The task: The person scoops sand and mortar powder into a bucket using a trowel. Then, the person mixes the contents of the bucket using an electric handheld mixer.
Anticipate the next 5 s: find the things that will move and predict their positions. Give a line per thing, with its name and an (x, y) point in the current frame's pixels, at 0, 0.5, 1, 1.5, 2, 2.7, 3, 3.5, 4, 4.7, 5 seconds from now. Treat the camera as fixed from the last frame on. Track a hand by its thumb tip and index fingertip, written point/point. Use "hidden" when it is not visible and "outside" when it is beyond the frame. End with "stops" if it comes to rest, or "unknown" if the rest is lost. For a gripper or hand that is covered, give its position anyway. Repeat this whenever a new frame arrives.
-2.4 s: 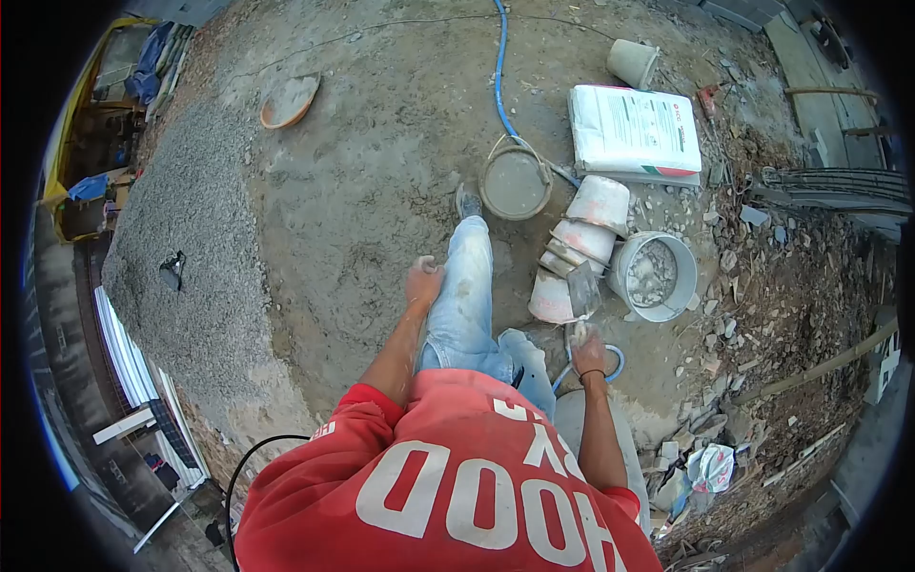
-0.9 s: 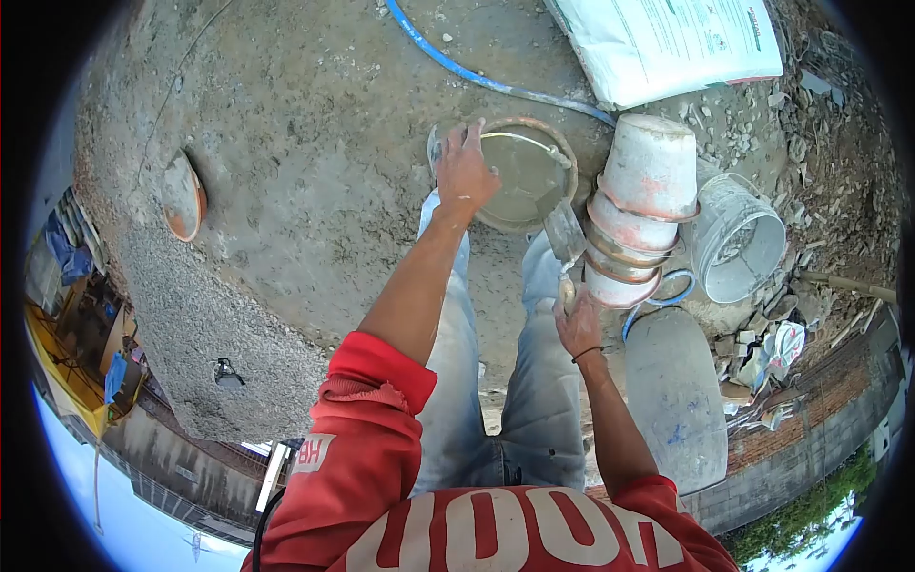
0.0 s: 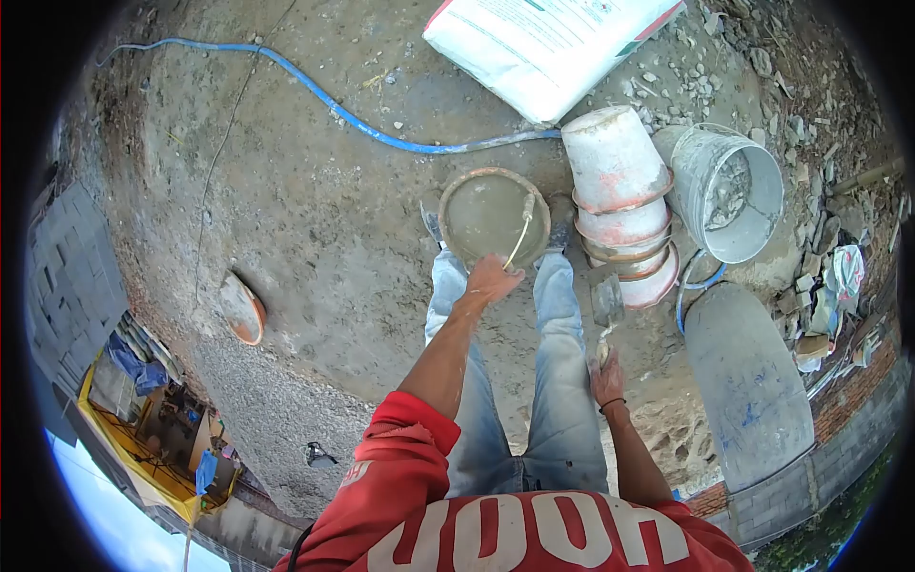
mortar-stained bucket with wire handle: (493, 219) (502, 232) (538, 316) (628, 375) (665, 430) (663, 460) (657, 454) (649, 447) (650, 442) (662, 427) (660, 428)
square-bladed trowel with pale handle: (606, 312) (638, 386) (566, 463) (498, 477) (619, 505) (551, 500) (569, 493) (645, 483) (644, 487) (648, 451) (653, 452)
left hand: (521, 269)/(509, 268) (510, 279)/(500, 281) (543, 354)/(523, 363) (642, 397)/(635, 404) (685, 450)/(678, 451) (675, 472)/(673, 475) (664, 464)/(663, 467) (653, 457)/(651, 461) (652, 456)/(651, 459) (665, 451)/(661, 446) (668, 447)/(662, 446)
right hand: (591, 359)/(613, 342) (617, 427)/(634, 418) (541, 478)/(543, 473) (500, 477)/(492, 474) (612, 505)/(607, 502) (554, 505)/(545, 504) (567, 500)/(562, 500) (642, 484)/(640, 484) (643, 485)/(643, 486) (644, 457)/(643, 455) (648, 458)/(647, 457)

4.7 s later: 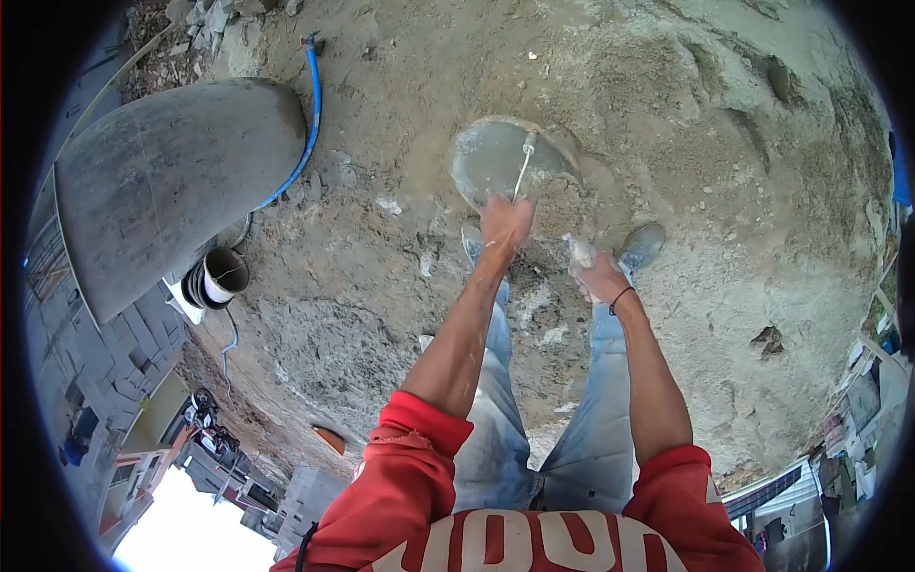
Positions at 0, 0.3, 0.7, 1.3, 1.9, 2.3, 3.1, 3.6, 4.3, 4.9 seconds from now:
square-bladed trowel with pale handle: (569, 240) (545, 233) (680, 269) (643, 190) (543, 218) (602, 236) (609, 177) (582, 215) (526, 203) (403, 276)
left hand: (530, 195)/(517, 204) (510, 183)/(508, 202) (475, 171)/(479, 184) (467, 201)/(429, 189) (495, 365)/(483, 346) (495, 330)/(483, 317) (451, 177)/(428, 171) (493, 334)/(479, 319) (422, 368)/(424, 366) (416, 285)/(437, 282)
right hand: (578, 267)/(584, 262) (552, 262)/(559, 262) (677, 317)/(688, 306) (636, 212)/(647, 198) (565, 250)/(565, 249) (622, 299)/(631, 282) (607, 200)/(616, 187) (599, 263)/(609, 248) (540, 259)/(556, 235) (448, 281)/(463, 274)

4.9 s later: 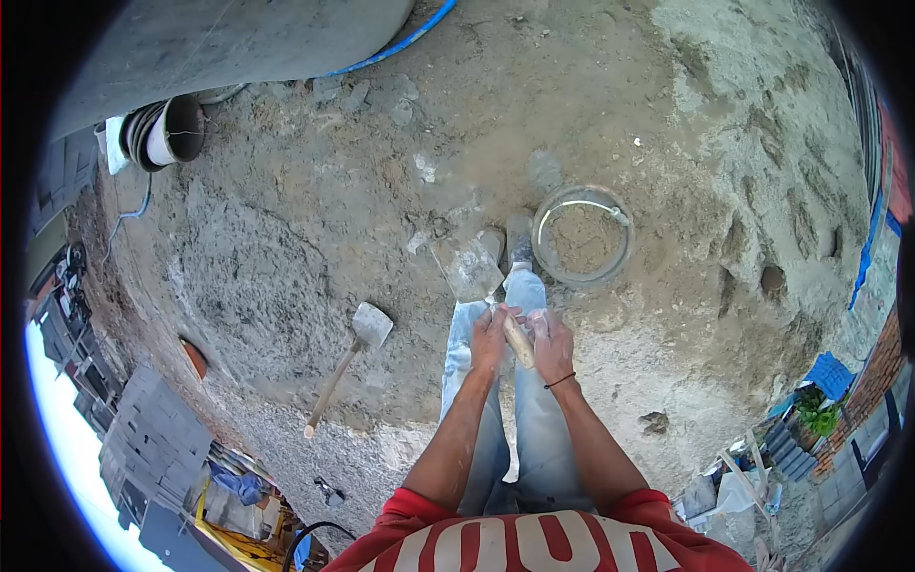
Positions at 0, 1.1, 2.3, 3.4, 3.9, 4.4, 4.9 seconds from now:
mortar-stained bucket with wire handle: (582, 236) (582, 236) (218, 344) (220, 312) (182, 265) (121, 227) (166, 216)
square-bladed trowel with pale handle: (478, 280) (293, 400) (261, 394) (258, 381) (232, 386) (198, 354) (201, 371)
left hand: (501, 302)/(511, 303) (332, 411)/(338, 411) (247, 379)/(252, 379) (246, 373)/(254, 366) (222, 377)/(229, 374) (192, 351)/(198, 348) (206, 387)/(213, 384)
right hand: (533, 312)/(540, 309) (529, 220)/(539, 226) (180, 411)/(174, 404) (180, 366)/(178, 352) (139, 316)/(139, 305) (98, 278)/(96, 268) (112, 261)/(121, 255)

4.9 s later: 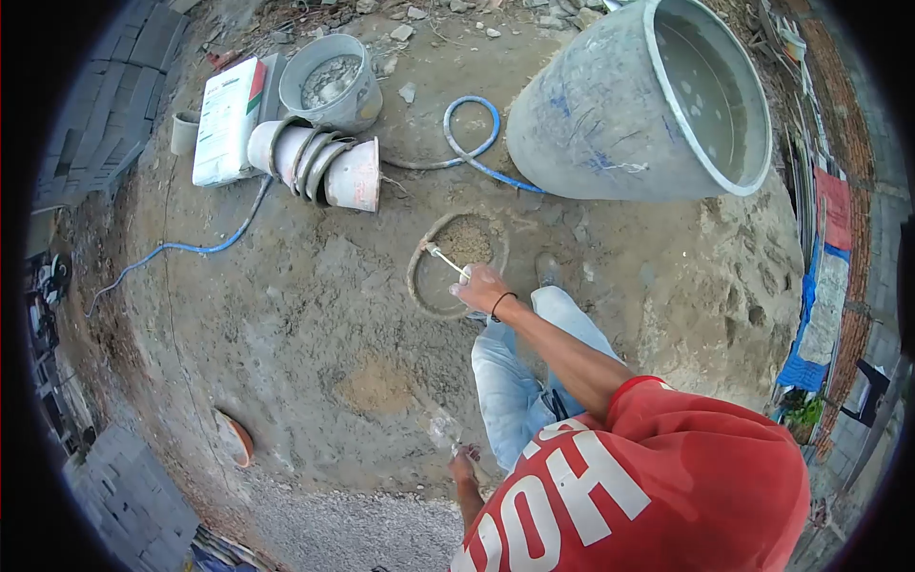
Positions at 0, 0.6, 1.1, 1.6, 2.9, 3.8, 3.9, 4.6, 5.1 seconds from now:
mortar-stained bucket with wire handle: (457, 263) (629, 263) (648, 256) (648, 256) (647, 252) (681, 248) (683, 249) (639, 287) (623, 292)
square-bladed trowel with pale handle: (446, 430) (518, 427) (613, 271) (696, 297) (669, 270) (675, 272) (679, 272) (655, 287) (643, 282)
left hand: (464, 443)/(467, 440) (532, 424)/(525, 427) (620, 300)/(612, 302) (685, 254)/(681, 246) (636, 229)/(623, 231) (675, 245)/(676, 256) (687, 253)/(687, 262) (649, 306)/(649, 312) (604, 294)/(606, 304)
right hand: (452, 284)/(466, 283) (636, 271)/(641, 274) (675, 270)/(670, 273) (694, 307)/(690, 310) (681, 284)/(677, 285) (676, 293)/(679, 290) (678, 293)/(681, 290) (643, 302)/(647, 304) (635, 298)/(639, 296)

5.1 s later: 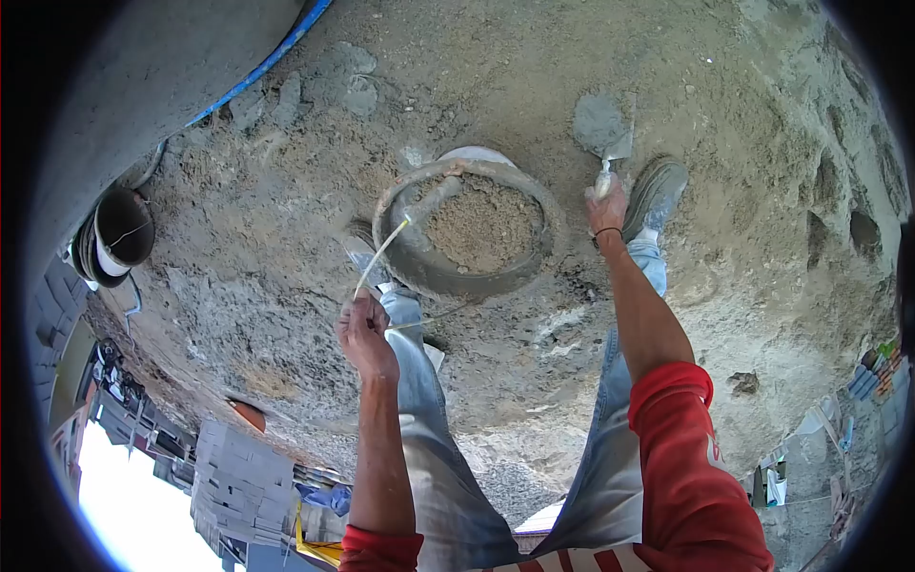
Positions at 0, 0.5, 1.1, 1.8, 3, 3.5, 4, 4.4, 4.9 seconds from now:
mortar-stained bucket with wire handle: (469, 227) (462, 228) (452, 230) (441, 213) (450, 224) (438, 240) (391, 254) (391, 254) (381, 258)
square-bladed trowel with pale handle: (608, 140) (589, 215) (320, 126) (355, 105) (293, 146) (295, 167) (430, 222) (438, 314) (330, 127)
left hand: (356, 288)/(367, 314) (360, 264)/(366, 261) (360, 317)/(382, 318) (358, 307)/(372, 295) (356, 295)/(377, 285) (362, 292)/(375, 281) (277, 248)/(287, 244) (276, 238)/(262, 212) (358, 296)/(369, 291)
right hand: (588, 182)/(601, 174) (589, 287)/(599, 259) (314, 176)/(331, 170) (341, 146)/(353, 141) (305, 196)/(318, 179) (335, 261)/(342, 240) (455, 308)/(463, 302) (474, 385)/(469, 374) (369, 151)/(367, 116)

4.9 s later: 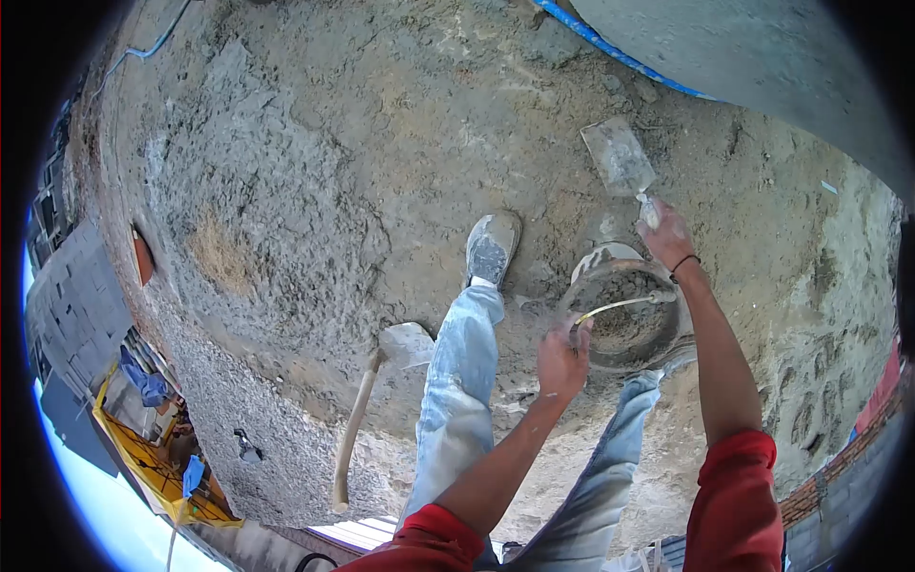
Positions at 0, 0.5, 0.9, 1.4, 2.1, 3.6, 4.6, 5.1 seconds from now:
mortar-stained bucket with wire handle: (623, 309) (587, 284) (583, 286) (615, 299) (620, 310) (645, 325) (624, 313) (610, 301)
square-bladed trowel with pale handle: (622, 166) (567, 109) (550, 92) (597, 121) (738, 370) (661, 378) (722, 401) (741, 371)
left hand: (588, 320)/(582, 318) (591, 309)/(582, 302) (590, 313)/(582, 307) (584, 299)/(577, 299) (561, 264)/(557, 259) (581, 291)/(566, 281) (574, 285)/(553, 277) (562, 295)/(527, 286)
right hand: (640, 221)/(651, 196) (560, 141)/(573, 133) (535, 113)/(540, 119) (606, 161)/(611, 143) (713, 396)/(717, 395) (646, 434)/(662, 411) (699, 418)/(702, 418) (729, 372)/(729, 372)

